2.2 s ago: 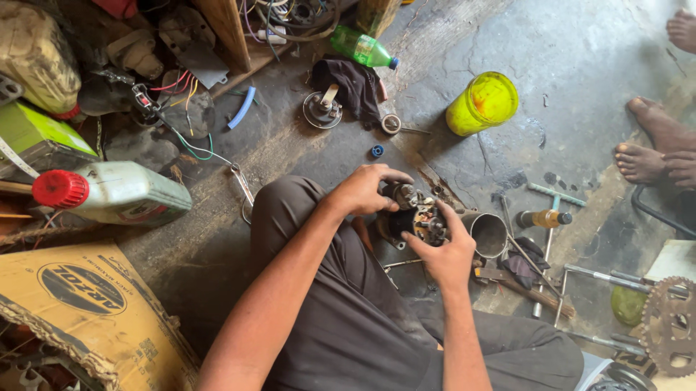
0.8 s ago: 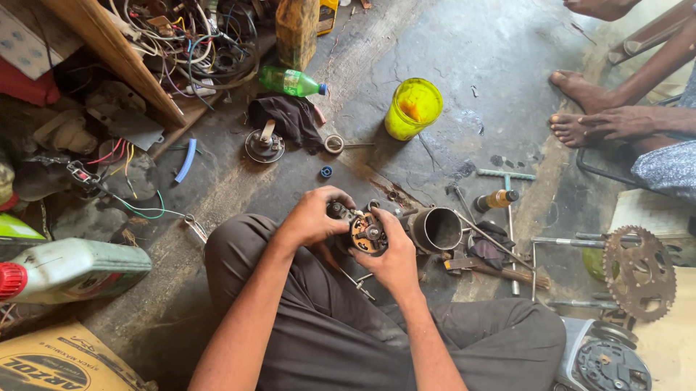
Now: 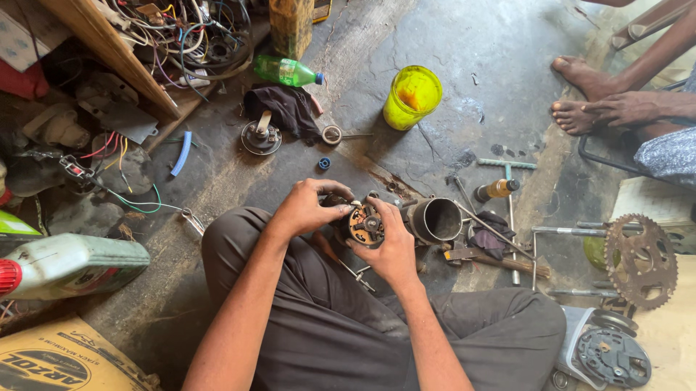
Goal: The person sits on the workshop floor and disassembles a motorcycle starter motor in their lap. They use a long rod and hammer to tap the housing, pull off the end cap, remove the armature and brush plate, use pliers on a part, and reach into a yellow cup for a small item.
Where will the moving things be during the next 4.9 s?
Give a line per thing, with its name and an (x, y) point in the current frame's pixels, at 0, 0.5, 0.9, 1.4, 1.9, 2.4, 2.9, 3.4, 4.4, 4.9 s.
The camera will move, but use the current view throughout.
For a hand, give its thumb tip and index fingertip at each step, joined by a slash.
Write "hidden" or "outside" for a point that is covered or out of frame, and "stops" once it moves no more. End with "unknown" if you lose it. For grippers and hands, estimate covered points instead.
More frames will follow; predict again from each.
small dark rag: (490, 234) (490, 234) (490, 234) (490, 234) (490, 234) (490, 234) (490, 234) (490, 234) (483, 233) (527, 256)
small metal nut: hidden hidden hidden hidden hidden hidden (361, 190) (412, 152) stops
left hand: (346, 210)/(349, 196) (345, 213)/(350, 198) (343, 213)/(347, 196) (345, 212)/(348, 196) (346, 215)/(349, 195) (345, 212)/(349, 195) (347, 217)/(353, 199) (344, 215)/(348, 198) (331, 221)/(332, 209) (329, 222)/(331, 210)
right hand: (349, 242)/(370, 197) (349, 244)/(370, 200) (349, 246)/(357, 204) (357, 217)/(360, 202) (360, 199)/(358, 195) (360, 211)/(365, 206) (364, 191)/(366, 190) (408, 238)/(405, 233) (475, 245)/(483, 234) (561, 266)/(590, 260)

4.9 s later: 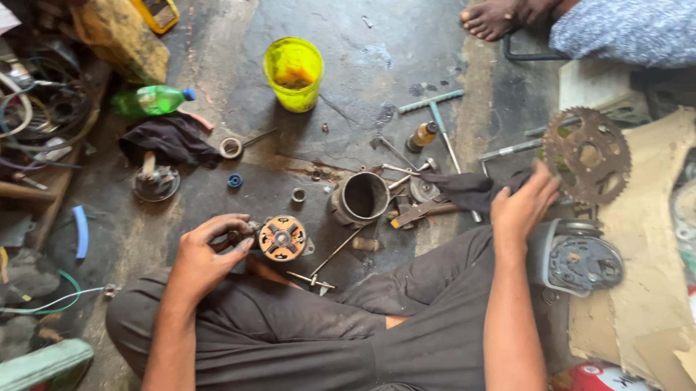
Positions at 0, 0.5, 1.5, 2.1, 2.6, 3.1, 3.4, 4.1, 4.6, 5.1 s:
silver metal end cap: (425, 189) (422, 183) (365, 248) (309, 249) (320, 247) (351, 253) (334, 250) (266, 249) (266, 243) (317, 158)
left hand: (248, 242)/(246, 229) (251, 240)/(246, 226) (260, 249)/(252, 223) (279, 262)/(274, 218) (281, 262)/(277, 218) (275, 260)/(267, 214) (269, 257)/(264, 213) (271, 255)/(265, 210) (279, 264)/(269, 208) (280, 261)/(275, 210)
right hand: (508, 189)/(532, 173) (414, 194)/(433, 172) (357, 249)/(362, 232) (296, 254)/(299, 221) (304, 258)/(315, 218) (381, 231)/(343, 223) (338, 257)/(341, 221) (290, 268)/(262, 206) (286, 266)/(275, 194) (325, 164)/(305, 128)

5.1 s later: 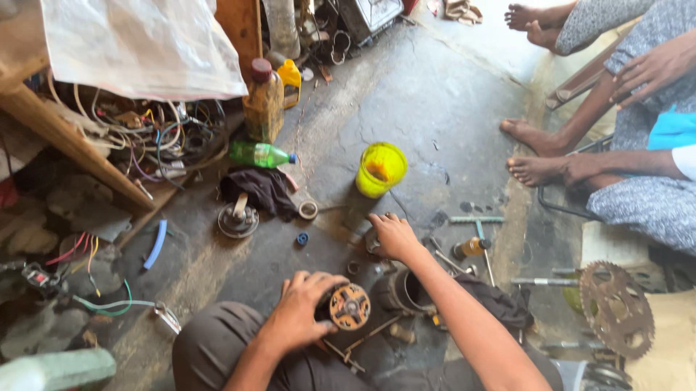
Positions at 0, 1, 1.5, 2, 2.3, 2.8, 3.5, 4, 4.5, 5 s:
left hand: (334, 331)/(345, 281) (347, 310)/(349, 285) unknown
right hand: (377, 249)/(369, 214) (375, 135)/(380, 159) (375, 126)/(380, 143) (374, 125)/(378, 139) (381, 141)/(386, 143) (385, 301)/(378, 279) (375, 321)/(376, 295) (388, 309)/(389, 285) (385, 327)/(390, 300) (376, 339)/(389, 305)

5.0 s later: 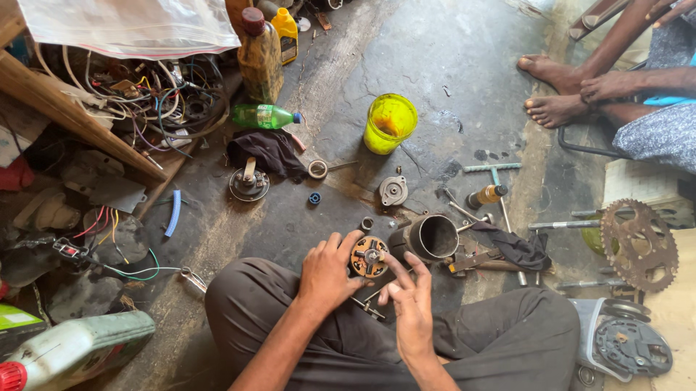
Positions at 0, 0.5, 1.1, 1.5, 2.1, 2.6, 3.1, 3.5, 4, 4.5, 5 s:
left hand: (366, 284)/(359, 232) (376, 282)/(353, 233) (371, 288)/(372, 236) stops
right hand: (395, 288)/(407, 256) (394, 290)/(410, 255) (397, 280)/(412, 238) (402, 267)/(409, 218) (401, 271)/(377, 236) (410, 281)/(398, 240) (400, 274)/(388, 233) (402, 264)/(387, 224) (404, 271)/(394, 242) (406, 280)/(400, 250) (524, 245)/(542, 240)

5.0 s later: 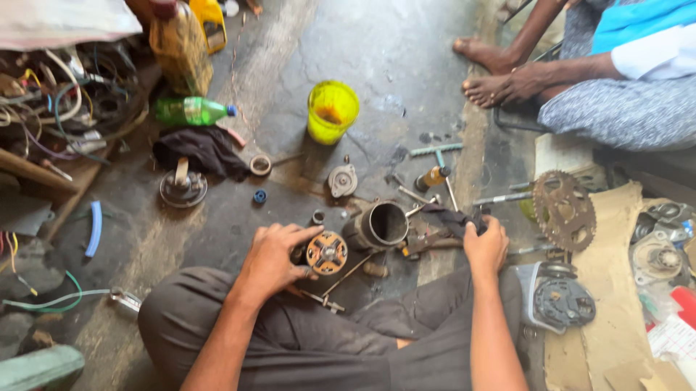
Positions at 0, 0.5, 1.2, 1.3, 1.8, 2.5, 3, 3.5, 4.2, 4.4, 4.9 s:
left hand: (312, 279)/(319, 229) (311, 274)/(319, 219) (314, 280)/(322, 225) (313, 281)/(321, 225) (306, 258)/(319, 217) (313, 265)/(320, 221) (327, 236)/(334, 205) (308, 276)/(317, 222) stops
right hand: (467, 222)/(482, 215) (463, 216)/(467, 214) (501, 230)/(509, 217) (492, 226)/(500, 213) (468, 196)/(480, 184) (333, 118)/(335, 95) (331, 112)/(328, 86) (357, 145)/(367, 123) (455, 223)/(458, 213) (442, 221)/(449, 208) (453, 218)/(458, 213)

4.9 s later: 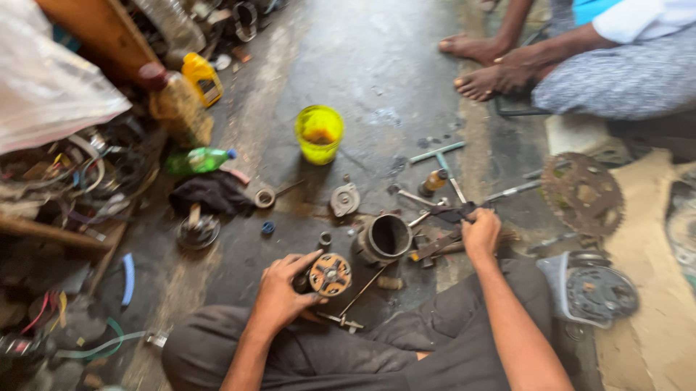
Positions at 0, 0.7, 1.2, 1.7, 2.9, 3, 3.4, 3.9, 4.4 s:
silver metal end cap: (345, 200) (343, 200) (337, 282) (331, 276) stops
wooden-handled hammer: (448, 245) (448, 245) (448, 245) (448, 245) (448, 245) (454, 249) (458, 249) (482, 247) (358, 314)
left hand: (322, 301)/(317, 249) (310, 292)/(311, 257) (310, 281)/(315, 257) (310, 290)/(316, 258) (327, 308)/(320, 249) stops
right hand: (465, 220)/(469, 214) (333, 215)/(340, 183) (340, 312)/(328, 244) (333, 307)/(323, 243) (451, 248)/(454, 234) (455, 258)/(457, 238) (449, 257)/(444, 237) (486, 249)/(487, 237) (352, 287)/(355, 265)

